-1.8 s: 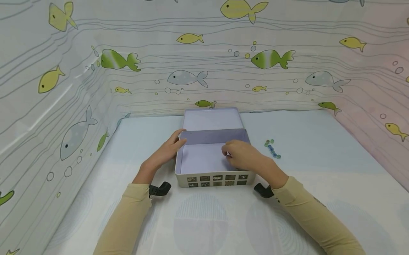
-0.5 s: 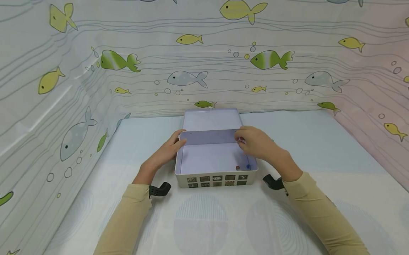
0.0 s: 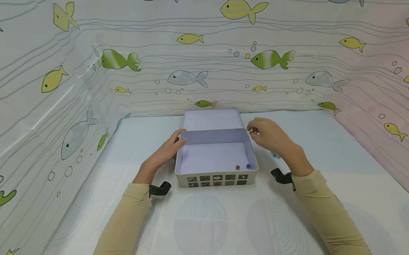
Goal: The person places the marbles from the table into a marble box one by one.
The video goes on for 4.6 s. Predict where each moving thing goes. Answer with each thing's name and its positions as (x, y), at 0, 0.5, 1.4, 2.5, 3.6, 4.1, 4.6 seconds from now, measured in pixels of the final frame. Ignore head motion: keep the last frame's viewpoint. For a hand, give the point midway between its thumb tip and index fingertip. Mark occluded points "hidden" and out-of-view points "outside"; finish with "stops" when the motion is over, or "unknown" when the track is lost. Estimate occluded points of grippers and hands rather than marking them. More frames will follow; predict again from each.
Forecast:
green glass marble: hidden hidden hidden (273, 139) (262, 133) (251, 134) (243, 138)
right hand: (247, 133) (258, 133) (267, 137) (268, 140) (257, 134) (246, 136) (237, 141)

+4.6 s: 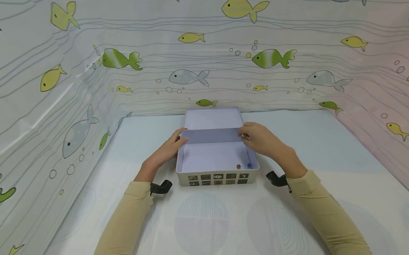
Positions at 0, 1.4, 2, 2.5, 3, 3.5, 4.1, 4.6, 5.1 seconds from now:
green glass marble: (243, 137) (225, 154) (226, 156) (229, 160) (233, 164) (236, 168) stops
right hand: (237, 140) (219, 159) (221, 160) (221, 157) (227, 149) (236, 143) (246, 139) (259, 141) (271, 148)

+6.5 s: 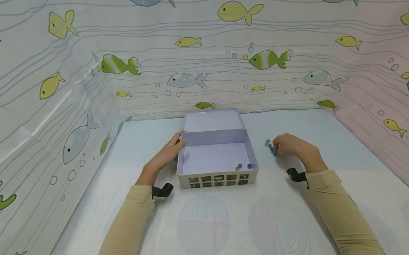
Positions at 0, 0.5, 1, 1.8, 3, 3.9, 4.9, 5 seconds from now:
green glass marble: (279, 152) (275, 145) (268, 141) (257, 138) (241, 141) (233, 148) (225, 155) (225, 156)
right hand: (276, 152) (273, 147) (264, 143) (252, 139) (236, 144) (227, 151) (220, 158) (220, 159)

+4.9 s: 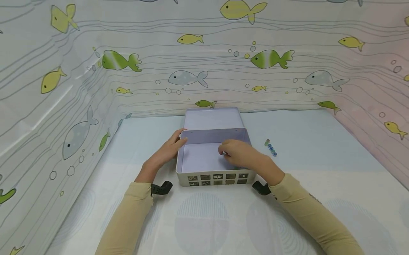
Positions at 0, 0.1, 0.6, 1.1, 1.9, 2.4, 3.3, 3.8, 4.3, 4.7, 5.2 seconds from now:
green glass marble: (224, 154) (224, 155) hidden hidden (237, 168) stops
right hand: (219, 156) (220, 157) (221, 158) (220, 154) (229, 147) (238, 140) (250, 136) (254, 138) (259, 139) (263, 141) (262, 143)

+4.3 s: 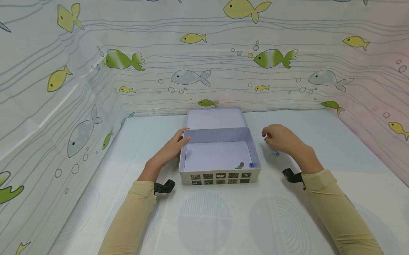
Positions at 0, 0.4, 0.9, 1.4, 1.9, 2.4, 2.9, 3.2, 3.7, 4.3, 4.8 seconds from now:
green glass marble: (268, 143) (268, 143) (268, 143) (267, 142) (267, 138) (263, 135) (253, 135) (245, 136) (236, 143) (232, 149) (230, 155)
right hand: (262, 138) (266, 140) (264, 142) (263, 143) (263, 138) (258, 136) (247, 137) (239, 139) (230, 146) (226, 152) (225, 159)

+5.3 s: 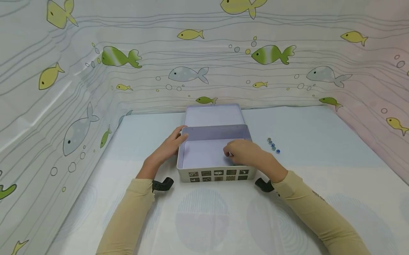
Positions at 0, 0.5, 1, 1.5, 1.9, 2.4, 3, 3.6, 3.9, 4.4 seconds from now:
green glass marble: (229, 154) (231, 157) (234, 159) (237, 161) stops
right hand: (226, 158) (224, 156) (225, 152) (233, 144) (239, 138) (250, 131) (257, 131) (261, 134) (263, 136) (262, 137)

